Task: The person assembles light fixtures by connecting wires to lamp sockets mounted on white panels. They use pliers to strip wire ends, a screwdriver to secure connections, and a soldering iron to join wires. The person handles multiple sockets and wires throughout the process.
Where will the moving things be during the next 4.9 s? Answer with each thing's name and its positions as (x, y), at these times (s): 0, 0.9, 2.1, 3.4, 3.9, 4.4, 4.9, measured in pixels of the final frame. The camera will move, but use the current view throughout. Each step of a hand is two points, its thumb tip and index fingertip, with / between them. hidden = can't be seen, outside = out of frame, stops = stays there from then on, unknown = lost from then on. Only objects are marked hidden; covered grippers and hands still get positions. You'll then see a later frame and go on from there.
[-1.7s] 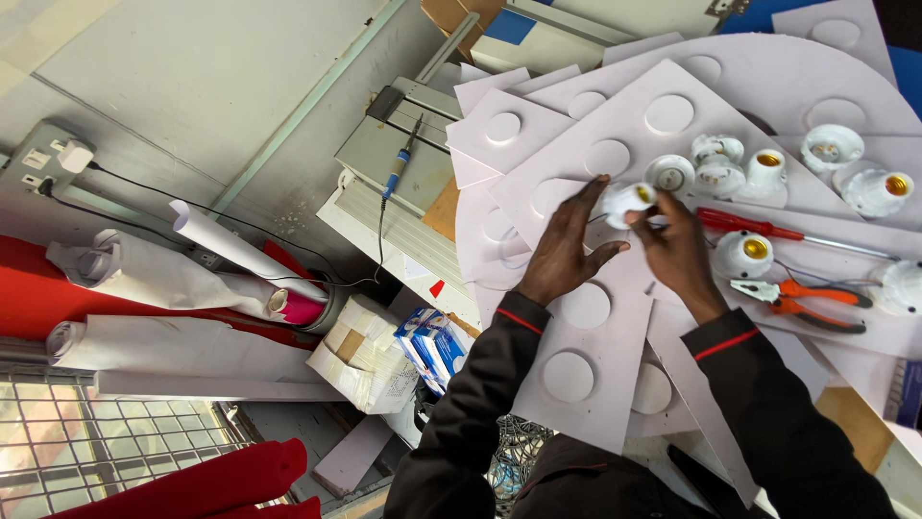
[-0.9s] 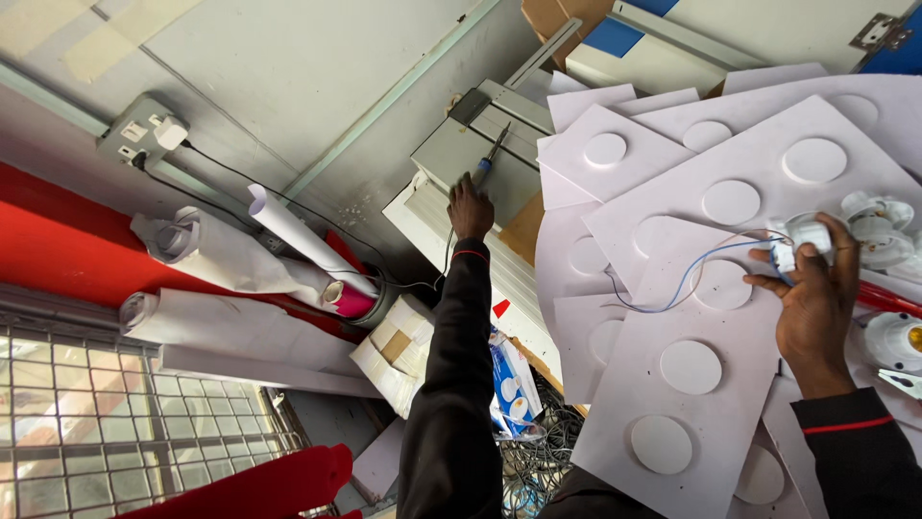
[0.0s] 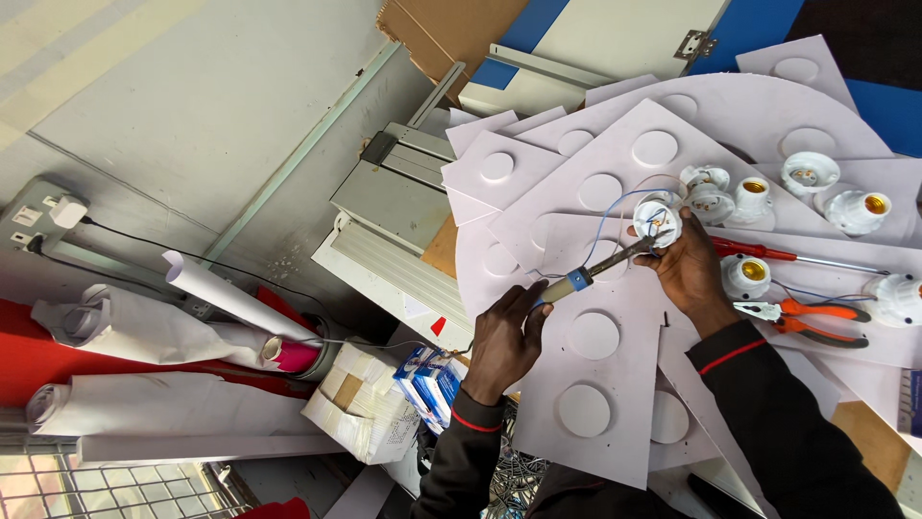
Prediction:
white lamp socket with wires: (657, 221) (654, 223) (653, 225) (643, 230) (668, 237) stops
blue-handled soldering iron: (579, 280) (591, 272) (576, 274) (573, 281) (521, 269) (575, 287) (577, 280)
left hand: (547, 306)/(548, 284) (558, 297)/(556, 277) (546, 296)/(544, 280) (548, 300)/(544, 288) (499, 296)/(497, 279) (553, 308)/(549, 293) (558, 303)/(551, 288)
right hand: (687, 208)/(661, 215) (687, 210)/(677, 218) (672, 217)/(667, 204) (666, 215)/(659, 215) (692, 222)/(659, 226) stops

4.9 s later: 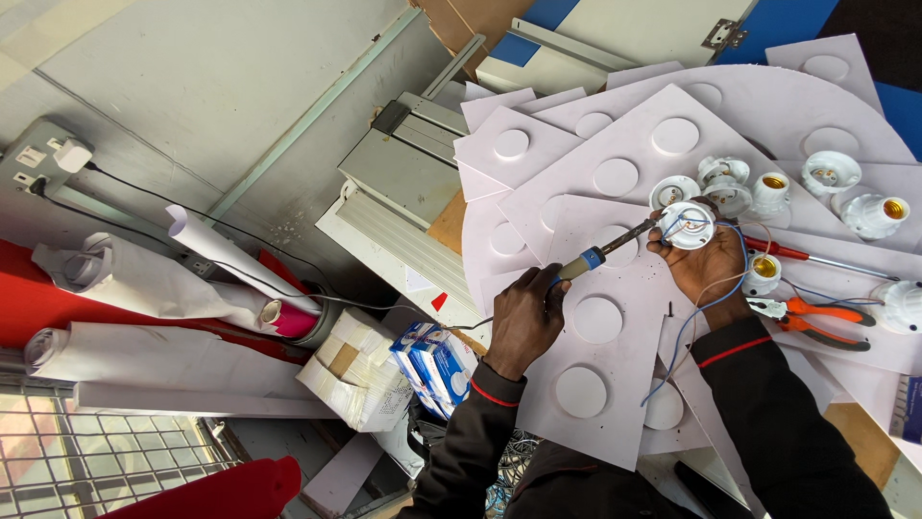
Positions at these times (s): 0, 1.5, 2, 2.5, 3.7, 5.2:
blue-handled soldering iron: (592, 258) (596, 264) (597, 262) (594, 265) (627, 288) (502, 241)
left hand: (568, 282)/(562, 267) (570, 292)/(571, 272) (570, 292)/(568, 268) (567, 293)/(564, 271) (597, 313)/(595, 294) (480, 262)/(483, 257)
right hand: (713, 214)/(676, 210) (703, 219)/(693, 211) (701, 218)/(690, 206) (730, 220)/(687, 205) (712, 209)/(675, 213) (668, 220)/(696, 214)

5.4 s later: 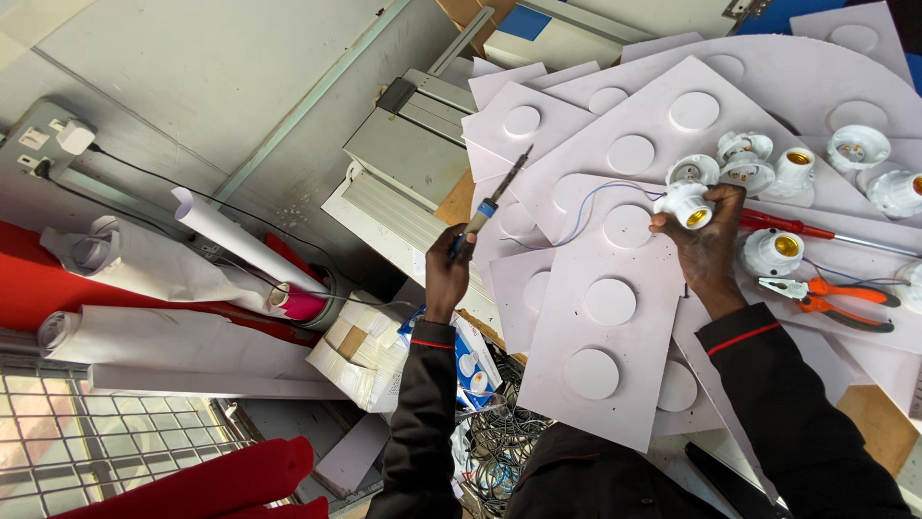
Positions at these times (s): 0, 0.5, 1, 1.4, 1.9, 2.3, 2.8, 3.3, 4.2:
white lamp socket with wires: (686, 208) (666, 201) (658, 200) (658, 201) (662, 201) (641, 225) (636, 226) stops
blue-handled soldering iron: (487, 209) (480, 200) (420, 148) (439, 147) stops
left hand: (471, 232)/(473, 228) (466, 223)/(468, 221) (419, 180)/(413, 166) (444, 172)/(426, 159) (663, 241)/(653, 182) (637, 248)/(647, 203) (640, 249)/(634, 208) (638, 255)/(634, 206) (640, 257)/(634, 208)
right hand: (653, 212)/(707, 194) (644, 216)/(689, 179) (638, 222)/(678, 184) (641, 219)/(678, 183) (663, 227)/(700, 181) (649, 242)/(655, 196) (671, 247)/(666, 233) (665, 239)/(667, 232) (729, 235)/(720, 222)

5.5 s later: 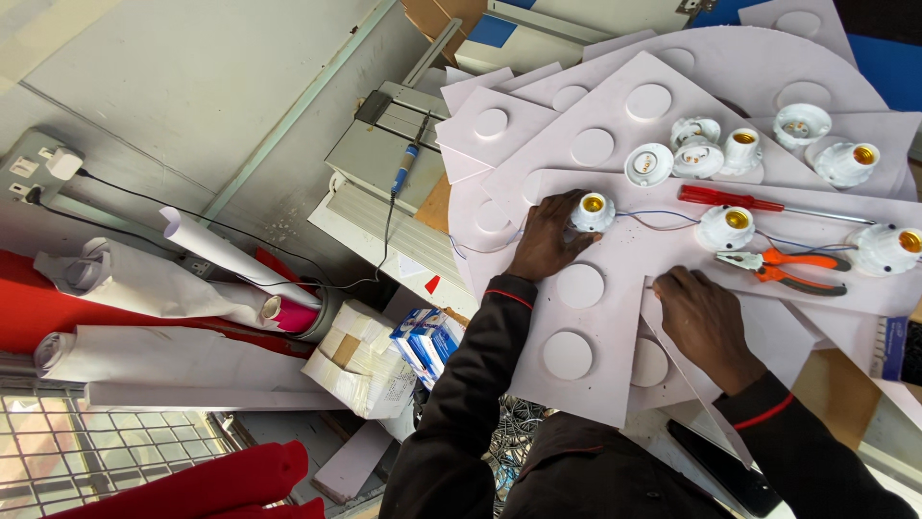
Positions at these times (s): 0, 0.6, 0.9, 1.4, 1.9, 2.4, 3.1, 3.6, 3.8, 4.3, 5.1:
red-handled screwdriver: (775, 206) (775, 206) (775, 206) (775, 206) (775, 206) (775, 206) (775, 206) (770, 205) (750, 196) (638, 151) (619, 160)
small black screw: (650, 287) (628, 249) (595, 218) hidden hidden hidden (592, 226) stops
right hand: (665, 295)/(662, 299) (638, 254)/(625, 249) (606, 224)/(593, 217) (590, 222)/(586, 223) (597, 229)/(588, 235) (598, 232)/(589, 237) (643, 244)/(632, 229) (712, 200)/(706, 191) (707, 196)/(698, 180) (631, 147)/(658, 107) (614, 154)/(633, 115)

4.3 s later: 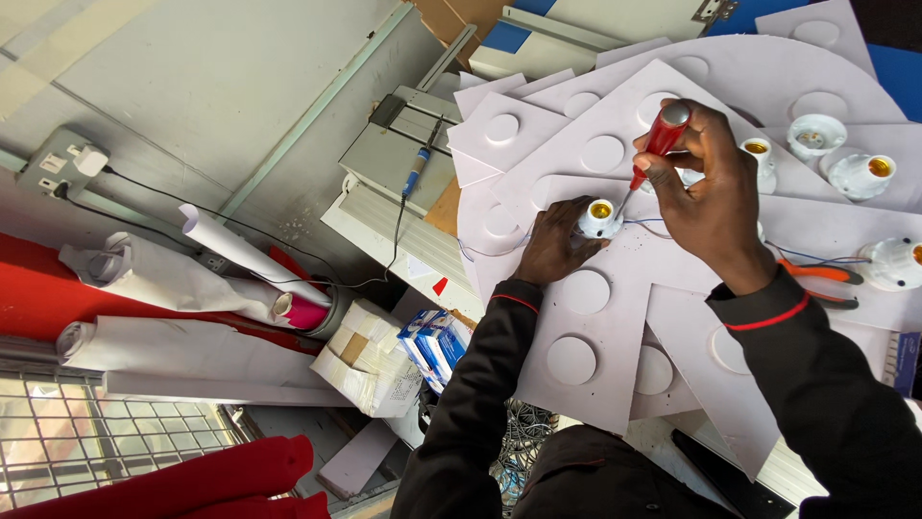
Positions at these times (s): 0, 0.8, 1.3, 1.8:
red-handled screwdriver: (647, 159) (627, 166) (625, 179) (610, 193)
right hand: (639, 155)/(666, 115) (622, 162)/(642, 123) (615, 178)/(638, 140) (596, 199)/(600, 152)

